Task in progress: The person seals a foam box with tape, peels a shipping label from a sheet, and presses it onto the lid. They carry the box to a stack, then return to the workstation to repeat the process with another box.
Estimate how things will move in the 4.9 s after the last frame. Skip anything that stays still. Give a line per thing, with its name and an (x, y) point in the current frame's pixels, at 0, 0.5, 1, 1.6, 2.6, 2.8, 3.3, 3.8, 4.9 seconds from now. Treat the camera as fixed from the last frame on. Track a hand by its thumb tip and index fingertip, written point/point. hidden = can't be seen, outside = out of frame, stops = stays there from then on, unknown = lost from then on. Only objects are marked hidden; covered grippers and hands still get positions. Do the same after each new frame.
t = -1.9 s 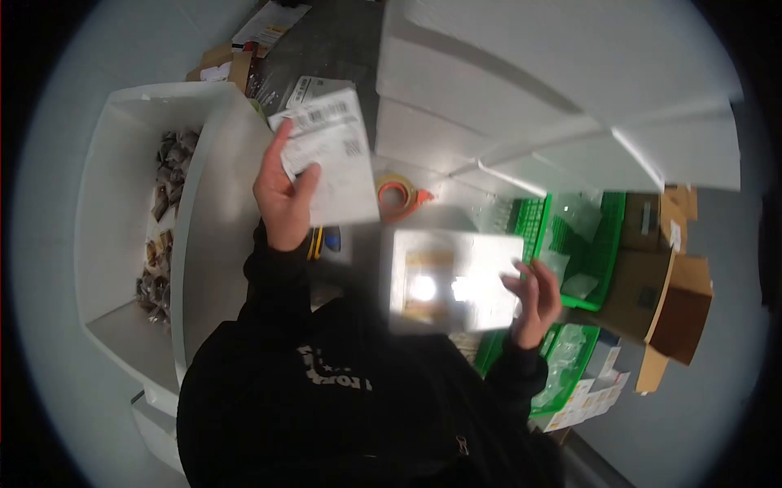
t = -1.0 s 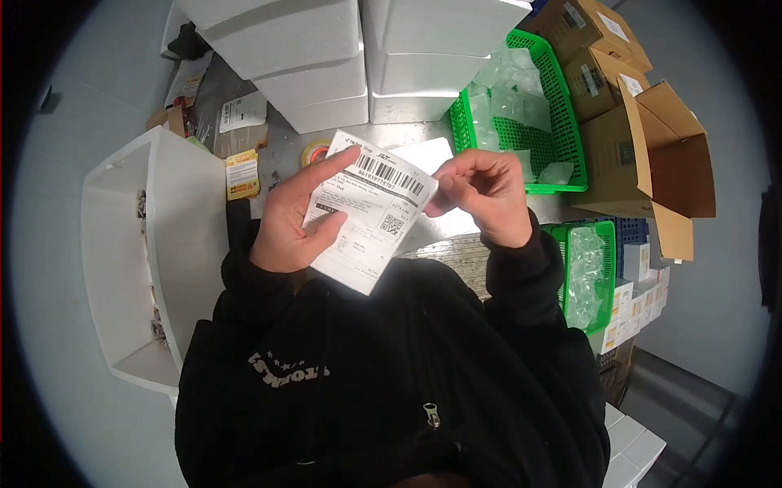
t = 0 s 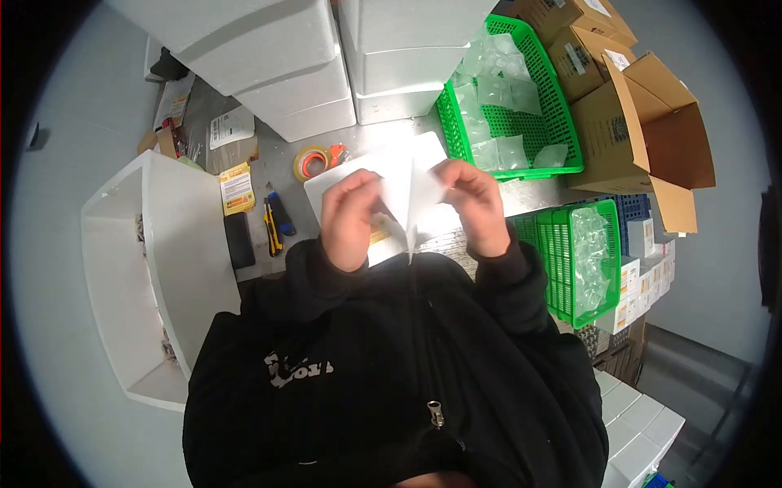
white barcode shipping label: (402, 198) (447, 228) (461, 256) (475, 234) (394, 184) (384, 173) (389, 177) (393, 181) (591, 342)
sealed white foam box with yellow leaflet: (382, 193) (382, 193) (382, 193) (382, 193) (382, 193) (382, 193) (382, 193) (373, 204) (590, 345)
left hand: (378, 188)/(390, 181) (447, 220)/(461, 206) (491, 239)/(511, 231) (488, 242)/(492, 245) (416, 167)/(446, 133) (419, 221)/(445, 189) (423, 182)/(431, 149) (286, 187)/(296, 176) (601, 320)/(597, 324)
right hand: (444, 192)/(437, 190) (501, 215)/(489, 214) (509, 233)/(502, 239) (531, 235)/(514, 233) (493, 272)/(483, 270) (480, 222)/(464, 212) (450, 199)/(440, 196) (480, 234)/(480, 240) (599, 372)/(603, 361)

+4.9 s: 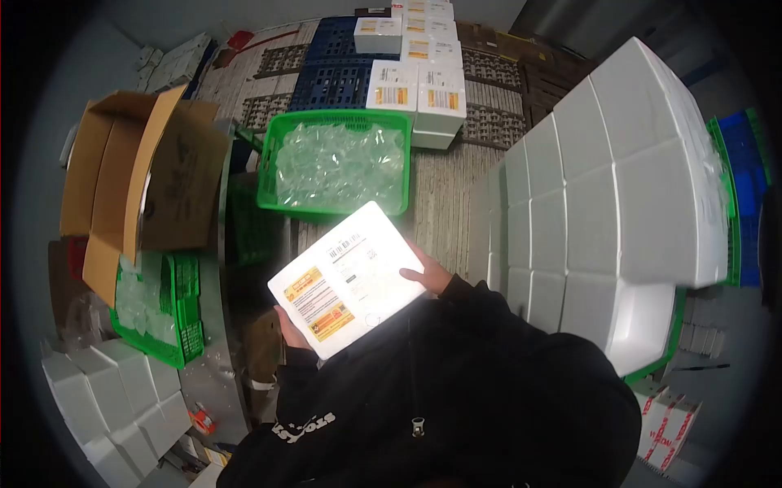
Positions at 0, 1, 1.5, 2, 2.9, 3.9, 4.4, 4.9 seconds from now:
white barcode shipping label: (359, 262) (374, 29) (369, 21) (383, 51) hidden hidden hidden hidden
sealed white foam box with yellow leaflet: (349, 279) (363, 27) (362, 18) (375, 48) (361, 28) hidden hidden hidden
white foam lid: hidden hidden hidden hidden (248, 444) outside outside hidden
left hand: (275, 304)/(301, 285) (335, 41)/(333, 47) (342, 25)/(339, 31) (365, 53)/(356, 55) (322, 154)/(313, 157) outside outside unknown
right hand: (399, 273)/(405, 238) (398, 28)/(405, 16) (381, 22)/(387, 19) (416, 31)/(423, 23) (364, 59)/(368, 63) (288, 325)/(287, 320) (238, 419)/(237, 415) unknown

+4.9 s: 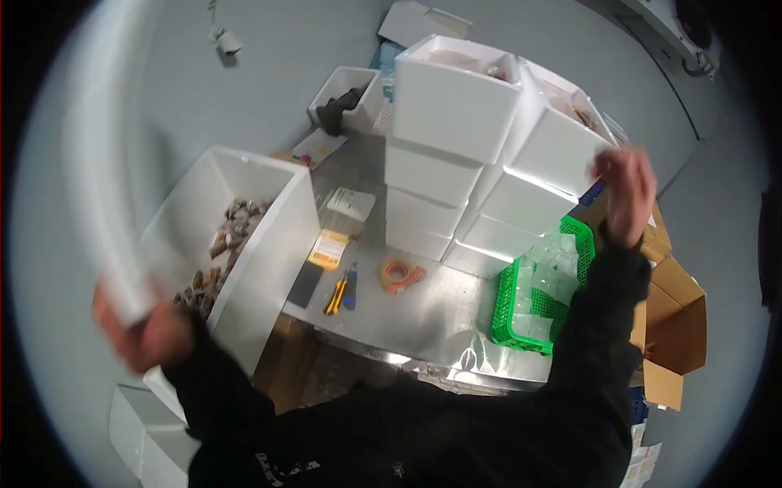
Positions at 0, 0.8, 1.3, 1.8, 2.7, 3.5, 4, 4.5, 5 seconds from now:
white foam lid: (112, 159) (441, 59) (408, 95) (342, 180) (424, 318) (440, 318) (437, 320) (432, 318) (430, 321)
white foam box body: (455, 100) (444, 117) (419, 184) (390, 264) (422, 338) (417, 336) stops
left hand: (132, 295)/(107, 302) (417, 93)/(392, 91) unknown
right hand: (617, 159)/(600, 154) (484, 34)/(491, 45) unknown

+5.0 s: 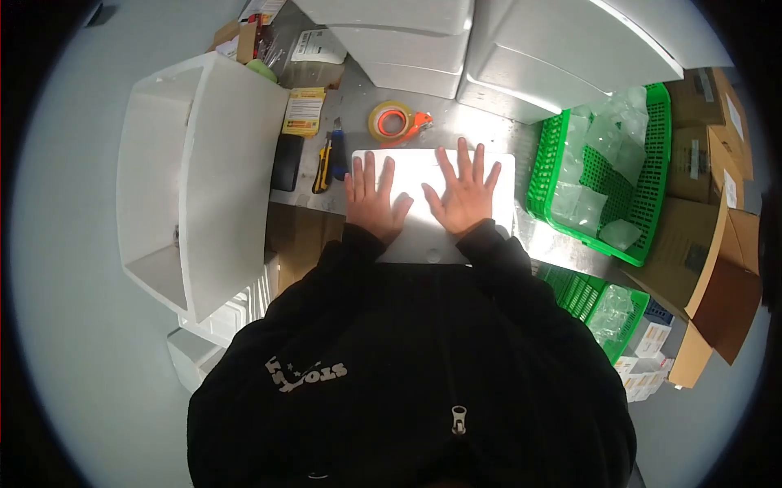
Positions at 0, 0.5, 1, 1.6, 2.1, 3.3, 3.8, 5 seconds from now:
orange tape dispenser with clear tape roll: (396, 122) (394, 124) (418, 122) (486, 245) (444, 350) (397, 337) (383, 341) (415, 289)
yellow and white printed leaflet: (303, 111) (305, 110) (303, 110) (404, 204) (406, 211) (398, 218) stops
left hand: (405, 198)/(388, 161) (315, 113)/(309, 114) (308, 109)/(306, 110) (405, 216)/(407, 178) (398, 254)/(416, 226) (389, 239)/(411, 217) (389, 301)/(387, 302) (438, 163)/(431, 149)
right hand: (430, 186)/(445, 149) (400, 127)/(425, 128) (424, 119)/(446, 119) (512, 255)/(521, 232) (452, 360)/(470, 345) (401, 342)/(431, 340) (380, 339)/(393, 339) (404, 296)/(418, 283)

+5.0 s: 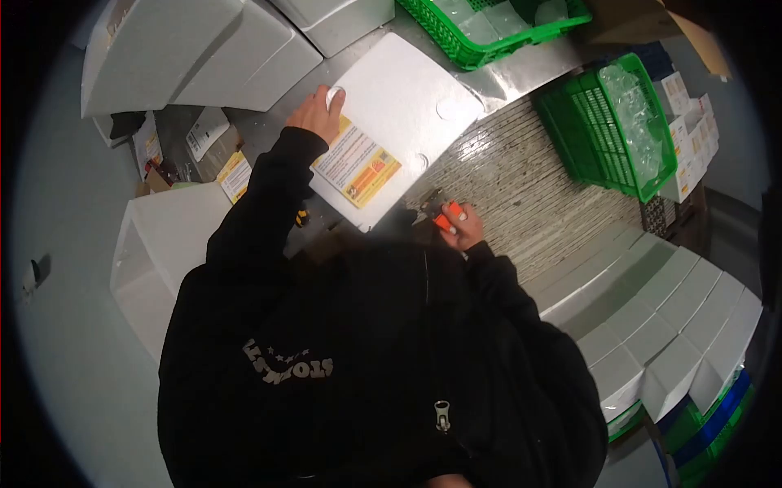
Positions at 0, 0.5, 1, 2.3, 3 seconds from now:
orange tape dispenser with clear tape roll: (445, 215) (454, 216) (485, 239) (429, 242) hidden
left hand: (339, 95)/(328, 95) (425, 182)/(429, 139) (423, 197)/(433, 205) (323, 143)/(312, 135) (406, 203)/(401, 206)
right hand: (444, 231)/(441, 206) (433, 223)/(432, 214) (493, 267)/(487, 235) (428, 259)/(423, 236) (435, 241)/(433, 229)

